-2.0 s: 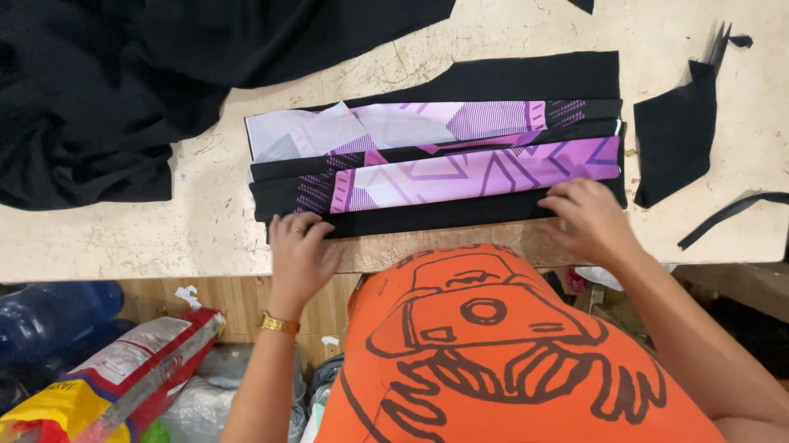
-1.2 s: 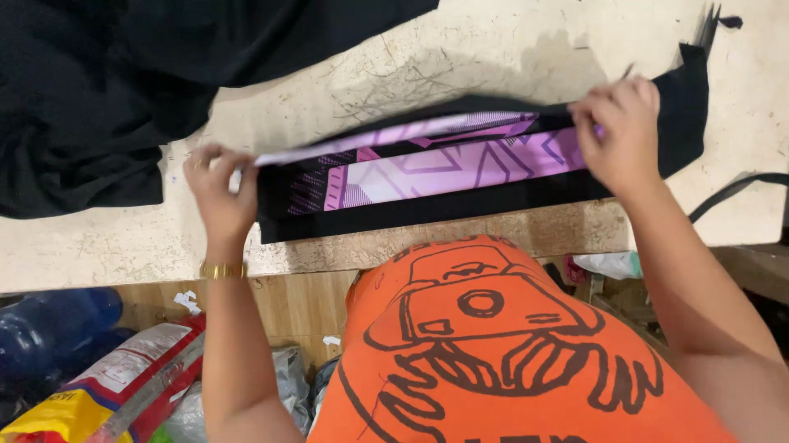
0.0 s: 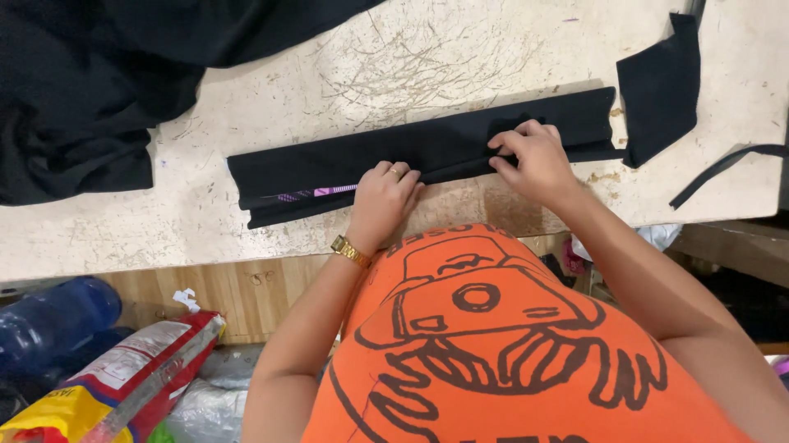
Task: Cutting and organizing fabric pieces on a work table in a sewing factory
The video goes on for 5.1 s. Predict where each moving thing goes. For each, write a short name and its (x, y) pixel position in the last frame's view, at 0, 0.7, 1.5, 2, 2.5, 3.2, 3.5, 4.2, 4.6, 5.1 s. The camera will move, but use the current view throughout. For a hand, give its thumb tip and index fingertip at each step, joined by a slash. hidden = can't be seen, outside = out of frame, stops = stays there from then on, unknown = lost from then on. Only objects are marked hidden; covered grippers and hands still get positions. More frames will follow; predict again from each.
black and purple fabric bundle: (425, 153) (431, 148) (433, 151) (424, 134) (421, 148) (425, 157) (423, 160) (419, 152) (416, 155) (421, 161)
small black fabric piece: (660, 94) (658, 94) (651, 98) (428, 173) (419, 181) (419, 181) (419, 181) (419, 181) (419, 181) hidden
left hand: (423, 186)/(417, 175) (399, 157)/(398, 157) (423, 119)/(416, 131) (395, 116)/(390, 105) (311, 171)/(299, 150) (294, 184)/(293, 180) (334, 204)/(324, 178) (387, 184)/(384, 160) (316, 153)/(315, 149) (332, 193)/(333, 188)
right hand: (493, 161)/(493, 147) (675, 113)/(693, 112) (665, 85)/(680, 65) (462, 154)/(455, 126) (529, 133)/(529, 112) (555, 151)/(549, 147) (537, 173)/(534, 156) (461, 157)/(462, 134) (481, 140)/(481, 136) (480, 185)/(482, 168)

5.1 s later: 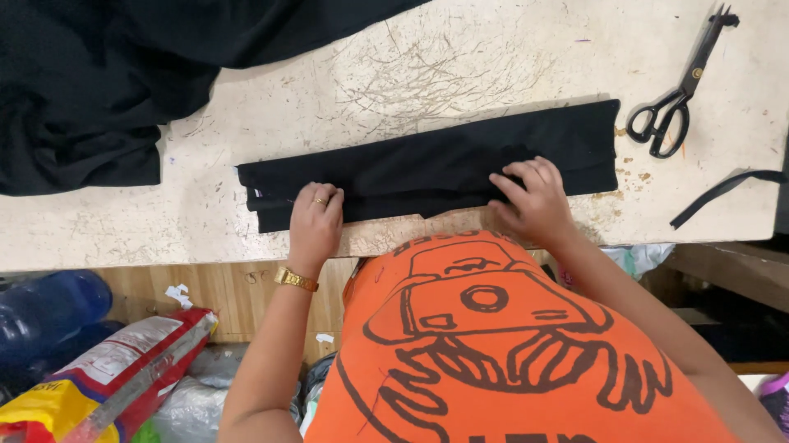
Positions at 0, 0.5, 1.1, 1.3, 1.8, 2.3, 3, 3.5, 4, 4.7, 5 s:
black and purple fabric bundle: (432, 170) (431, 166) (428, 156) (428, 148) (429, 131) (435, 139) (423, 128) (442, 145) (437, 147) (448, 137) (447, 139)
thin black fabric strip: (722, 187) (722, 187) (722, 187) (722, 187) (722, 187) (748, 176) (457, 142) (414, 113) (425, 141) (459, 134) (447, 138)
left hand: (341, 197)/(342, 192) (353, 207)/(346, 194) (352, 177)/(345, 174) (414, 183)/(412, 166) (420, 134)/(416, 123) (420, 147)/(421, 130) (409, 123)/(421, 115) (439, 152)/(430, 129) (436, 159)/(432, 143) (446, 158)/(441, 131) (447, 160)/(441, 133)
right hand: (489, 197)/(491, 180) (487, 186)/(487, 178) (452, 172)/(454, 162) (454, 165)/(457, 153) (447, 139)/(454, 129) (724, 154)/(758, 171) (451, 148)/(447, 138) (456, 159)/(462, 155) (432, 149)/(435, 142) (453, 135)/(455, 130) (451, 140)/(450, 133)

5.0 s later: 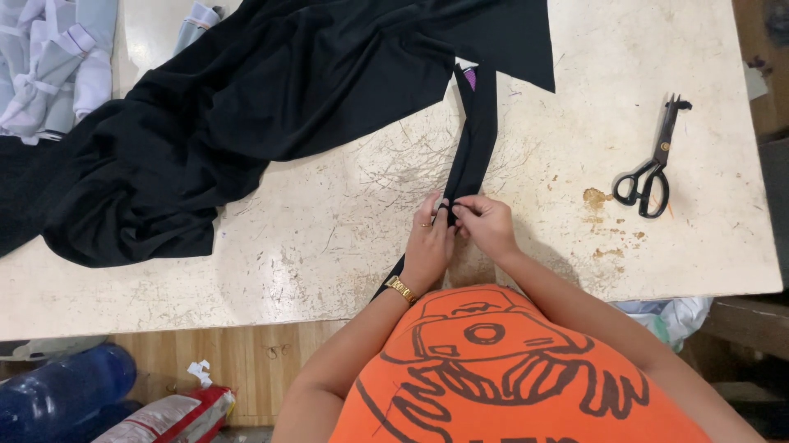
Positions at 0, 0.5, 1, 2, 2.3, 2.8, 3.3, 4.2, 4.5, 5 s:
black and purple fabric bundle: (452, 207) (451, 216) (446, 217) (443, 210) (432, 212) (441, 213) (443, 209) (446, 206) (446, 194) (448, 199)
thin black fabric strip: (451, 206) (446, 219) (446, 218) (445, 206) (433, 209) (448, 216) (449, 210) (444, 204) (447, 201) (450, 196)
left hand: (453, 224)/(447, 201) (449, 225)/(447, 211) (441, 220)/(441, 224) (430, 193)/(433, 203) (403, 189)/(401, 196) (445, 221)/(446, 203) (451, 220)/(454, 215) (442, 212)/(441, 173) (447, 203)/(457, 198) (448, 204)/(451, 201)
right hand: (457, 208)/(456, 203) (451, 220)/(449, 219) (453, 213)/(456, 202) (457, 216)/(461, 211) (461, 222)/(467, 224) (457, 221)/(461, 216) (461, 207)/(445, 202) (452, 212)/(441, 196) (452, 202)/(440, 192) (448, 200)/(446, 195)

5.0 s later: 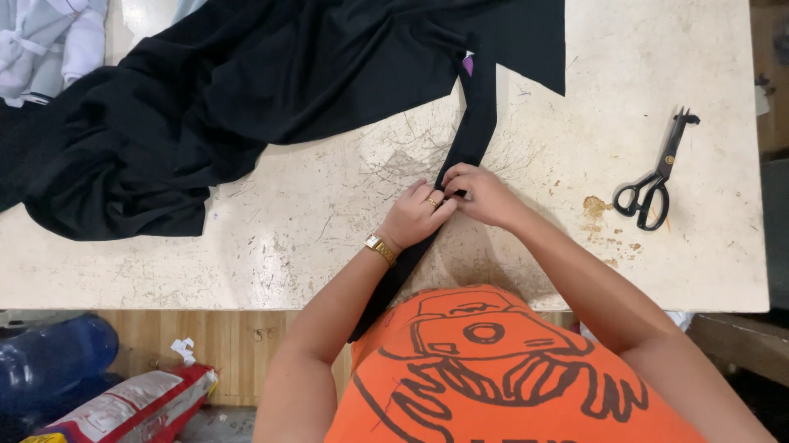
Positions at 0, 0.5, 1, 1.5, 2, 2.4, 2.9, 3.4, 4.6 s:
black and purple fabric bundle: (449, 197) (445, 196) (447, 196) (315, 220) outside (401, 434) (381, 403) (376, 407) (387, 250)
thin black fabric strip: (452, 194) (446, 195) (447, 196) (310, 221) hidden hidden hidden hidden (387, 250)
left hand: (449, 202)/(451, 199) (436, 198)/(433, 199) (426, 262)/(407, 215) (292, 286)/(270, 255) outside (376, 408)/(382, 411) (383, 381)/(368, 392) (367, 377)/(353, 390) (344, 309)/(351, 284)
right hand: (448, 197)/(447, 193) (458, 193)/(458, 190) (482, 184)/(460, 154) (488, 186)/(498, 153) (489, 185)/(496, 154) (487, 189)/(489, 158) (490, 192)/(491, 164) (489, 193)/(491, 165) (543, 148)/(551, 127)

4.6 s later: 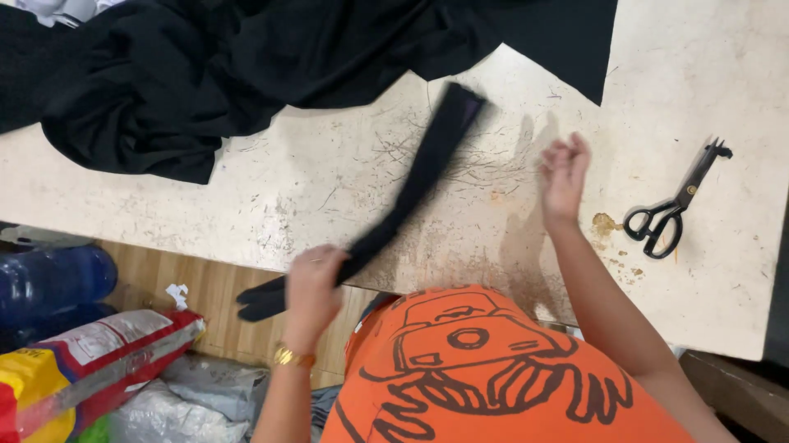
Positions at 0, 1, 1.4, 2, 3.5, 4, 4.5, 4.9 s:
black and purple fabric bundle: (385, 231) (456, 258) stops
thin black fabric strip: (385, 231) (456, 258) stops
large black fabric sheet: (281, 55) (312, 28) (349, 59) (347, 74) (363, 71) (369, 71) (376, 86) (382, 69)
left hand: (332, 282)/(343, 258) (291, 112)/(272, 90) (298, 136)/(290, 126) (366, 167)/(358, 161) (239, 41)/(240, 43) (259, 22)/(266, 10) (181, 131)/(192, 115) (197, 32)/(194, 12)
right hand: (561, 157)/(573, 136) (590, 51)/(586, 40) (647, 94)/(638, 78) (483, 157)/(484, 149) (537, 70)/(540, 57) (558, 109)/(564, 90) (618, 229)/(604, 215) (722, 155)/(724, 142)

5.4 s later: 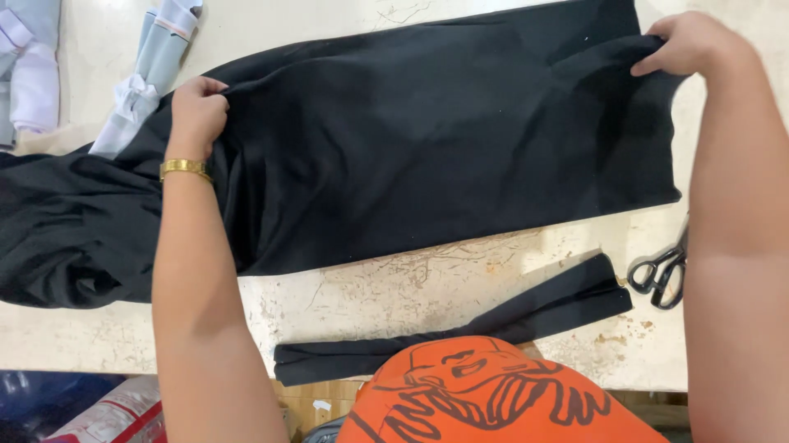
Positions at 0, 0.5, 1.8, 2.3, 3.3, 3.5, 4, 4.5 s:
large black fabric sheet: (351, 160) (344, 147) (333, 161) (333, 161) (329, 179) stops
black tailor scissors: (676, 252) (676, 252) (680, 264) (684, 288) (472, 315) (470, 313) (469, 323) (464, 316)
left hand: (220, 108)/(230, 92) (270, 91)/(222, 39) (387, 237)/(355, 199) (407, 281)/(403, 260) (410, 252)/(412, 251) stops
right hand: (636, 72)/(647, 58) (610, 47)/outside (672, 242)/(700, 236) (654, 295)/(667, 289) (473, 303)/(477, 316) (470, 306)/(476, 319) (470, 303)/(472, 318) (456, 293)/(468, 305)

